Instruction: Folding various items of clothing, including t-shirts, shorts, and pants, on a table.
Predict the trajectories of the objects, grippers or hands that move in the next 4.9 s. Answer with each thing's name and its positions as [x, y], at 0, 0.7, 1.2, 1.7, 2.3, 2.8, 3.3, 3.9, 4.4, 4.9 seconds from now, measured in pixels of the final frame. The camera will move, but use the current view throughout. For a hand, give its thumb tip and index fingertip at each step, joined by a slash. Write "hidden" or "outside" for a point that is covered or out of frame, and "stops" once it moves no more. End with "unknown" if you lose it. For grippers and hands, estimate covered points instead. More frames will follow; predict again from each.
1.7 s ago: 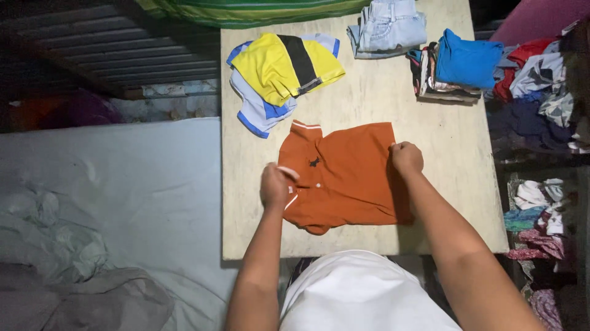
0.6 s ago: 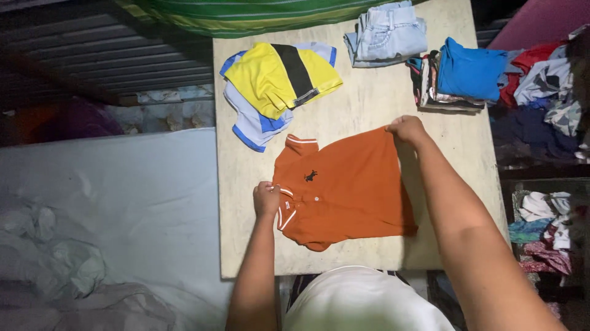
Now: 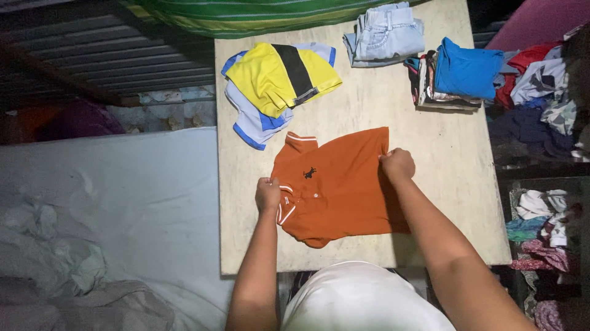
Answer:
orange polo shirt: [338, 188] [346, 171] [356, 159] [356, 127] [349, 164] [347, 170] [350, 172] [350, 172] [357, 170] [358, 172]
left hand: [275, 178]/[270, 182] [269, 164]/[271, 158] [264, 142]/[268, 134] [267, 151]/[269, 141] [280, 204]/[283, 192] [283, 203]/[280, 195] [339, 212]/[341, 195] [306, 202]/[300, 193] [302, 170]/[314, 179] [303, 180]/[297, 180]
right hand: [380, 158]/[389, 160] [435, 154]/[428, 143] [469, 137]/[463, 128] [441, 141]/[441, 133] [416, 199]/[416, 183] [412, 203]/[417, 194] [362, 208]/[361, 195] [380, 200]/[398, 184] [330, 181]/[328, 183] [332, 197]/[336, 193]

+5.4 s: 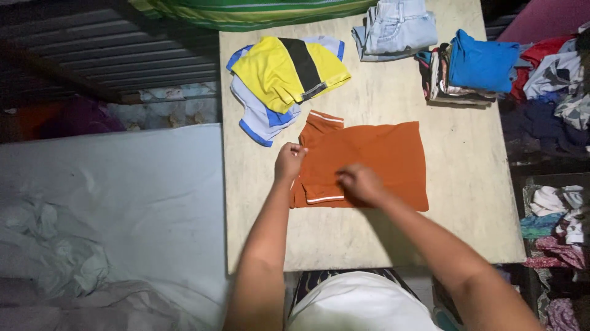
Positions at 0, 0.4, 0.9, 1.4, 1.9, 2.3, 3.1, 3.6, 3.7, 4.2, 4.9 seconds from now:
orange polo shirt: [360, 165] [356, 168] [353, 174] [354, 176] [347, 184] [348, 182] stops
left hand: [305, 150]/[299, 149] [301, 159]/[299, 149] [290, 156]/[280, 161] [302, 135]/[298, 133] [291, 184]/[289, 182] [289, 188]/[290, 187] [315, 175]/[302, 150] [335, 179]/[341, 173] [336, 177]/[339, 171] [338, 189]/[339, 179] [294, 181]/[291, 166]
right hand: [340, 180]/[339, 172] [385, 145]/[386, 131] [397, 136]/[396, 128] [405, 141]/[402, 136] [409, 186]/[408, 182] [415, 186]/[411, 183] [385, 180]/[417, 163] [415, 177]/[417, 182] [417, 174]/[419, 179] [419, 184]/[425, 176] [340, 180]/[348, 161]

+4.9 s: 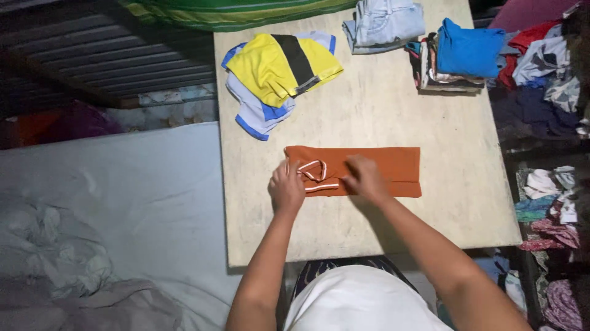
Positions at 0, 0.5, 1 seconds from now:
left hand: [301, 176]/[297, 162] [301, 167]/[296, 165] [319, 169]/[320, 161]
right hand: [346, 174]/[353, 155] [330, 163]/[333, 162] [336, 164]/[341, 154]

